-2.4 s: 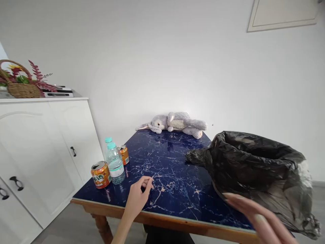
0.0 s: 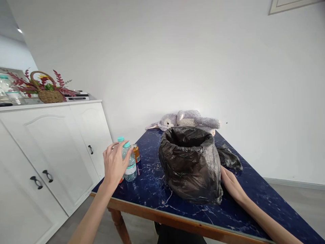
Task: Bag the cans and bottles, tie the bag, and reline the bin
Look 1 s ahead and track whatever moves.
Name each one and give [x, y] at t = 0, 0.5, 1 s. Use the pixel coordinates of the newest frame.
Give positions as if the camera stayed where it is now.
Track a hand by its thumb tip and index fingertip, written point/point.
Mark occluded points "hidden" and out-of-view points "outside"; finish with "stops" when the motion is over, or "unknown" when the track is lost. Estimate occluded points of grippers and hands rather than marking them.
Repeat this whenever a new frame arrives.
clear bottle with teal cap: [130, 165] [152, 116] [172, 139]
left hand: [131, 148]/[128, 142] [147, 106]/[131, 89] [174, 132]/[176, 132]
right hand: [216, 164]/[213, 173] [213, 116]/[205, 119] [182, 125]/[187, 129]

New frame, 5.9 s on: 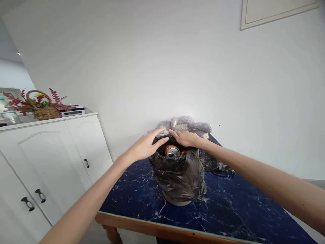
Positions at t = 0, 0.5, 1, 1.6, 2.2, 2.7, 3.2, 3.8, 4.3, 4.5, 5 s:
filled black trash bag: [178, 171] [177, 173] [174, 165] [165, 159] [169, 161] [165, 155] [172, 154] [166, 153] [170, 160] [174, 161] [168, 152]
left hand: [167, 140]/[167, 130] [145, 159]/[152, 169] [145, 144]/[145, 143] [130, 133]/[118, 123] [148, 137]/[147, 138] [135, 123]/[135, 125] [140, 136]/[141, 139] [122, 134]/[123, 138] [112, 146]/[116, 147] [135, 170]/[132, 163] [139, 131]/[146, 131]
right hand: [169, 132]/[172, 134] [195, 136]/[188, 148] [192, 139]/[191, 139] [205, 124]/[207, 120] [192, 140]/[199, 145] [196, 129]/[200, 135] [194, 133]/[196, 137] [205, 115]/[207, 111] [218, 117]/[220, 118] [218, 154]/[216, 140] [190, 118]/[181, 124]

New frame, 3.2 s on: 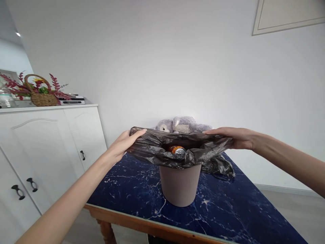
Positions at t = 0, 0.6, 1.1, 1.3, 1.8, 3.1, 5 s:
filled black trash bag: [179, 152] [175, 151] [176, 158] [179, 160] [176, 150] [179, 135] [306, 146]
left hand: [147, 130]/[146, 134] [130, 126]/[129, 131] [117, 138]/[120, 141] [137, 165]/[134, 159] [146, 125]/[153, 126] [155, 103]/[151, 102] [169, 80]/[161, 84]
right hand: [203, 133]/[203, 137] [218, 115]/[218, 112] [234, 118]/[234, 119] [226, 156]/[223, 142] [201, 117]/[190, 122] [196, 98]/[198, 100] outside

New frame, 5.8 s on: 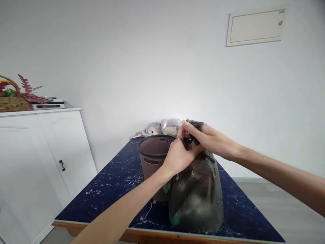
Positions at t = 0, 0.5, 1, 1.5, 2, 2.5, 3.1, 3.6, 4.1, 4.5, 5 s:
filled black trash bag: [196, 188] [195, 193] [192, 205] [192, 216] [198, 206] [198, 215] [199, 211] [203, 215] [201, 217] [200, 216] [200, 214]
left hand: [209, 145]/[200, 146] [203, 147]/[196, 154] [158, 137]/[162, 152] [183, 160]/[184, 171] [185, 196]/[155, 172] [179, 185]/[177, 185] [172, 178]/[174, 182] [176, 169]/[182, 169] [170, 166]/[173, 174] [160, 176]/[161, 186] [160, 187]/[160, 196]
right hand: [182, 120]/[181, 138] [195, 132]/[186, 143] [184, 168]/[194, 180] [174, 206]/[165, 176] [172, 157]/[164, 161] [173, 173]/[186, 193] [200, 164]/[183, 166] [191, 160]/[188, 167] [195, 182]/[183, 176] [219, 191]/[203, 185] [208, 200]/[195, 185]

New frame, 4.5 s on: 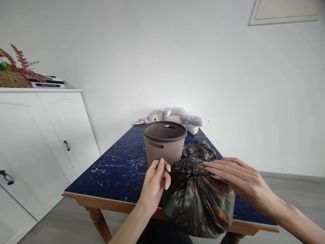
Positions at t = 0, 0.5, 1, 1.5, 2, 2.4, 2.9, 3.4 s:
mauve plastic waste bin: [165, 146] [165, 146] [165, 146] [165, 146] [165, 146] [156, 150] stops
filled black trash bag: [199, 198] [199, 196] [209, 182] [223, 171] stops
left hand: [165, 160]/[164, 169] [163, 169]/[163, 178] [161, 178]/[163, 180] [151, 174]/[150, 177] [142, 168]/[139, 165] [143, 171]/[140, 161] [141, 171]/[137, 162] [141, 170]/[138, 164]
right hand: [222, 177]/[208, 170] [210, 185]/[200, 170] [213, 168]/[208, 168] [209, 170]/[203, 162] [175, 183]/[175, 167] [177, 177]/[170, 162] [178, 167]/[175, 159] [177, 161]/[181, 156]

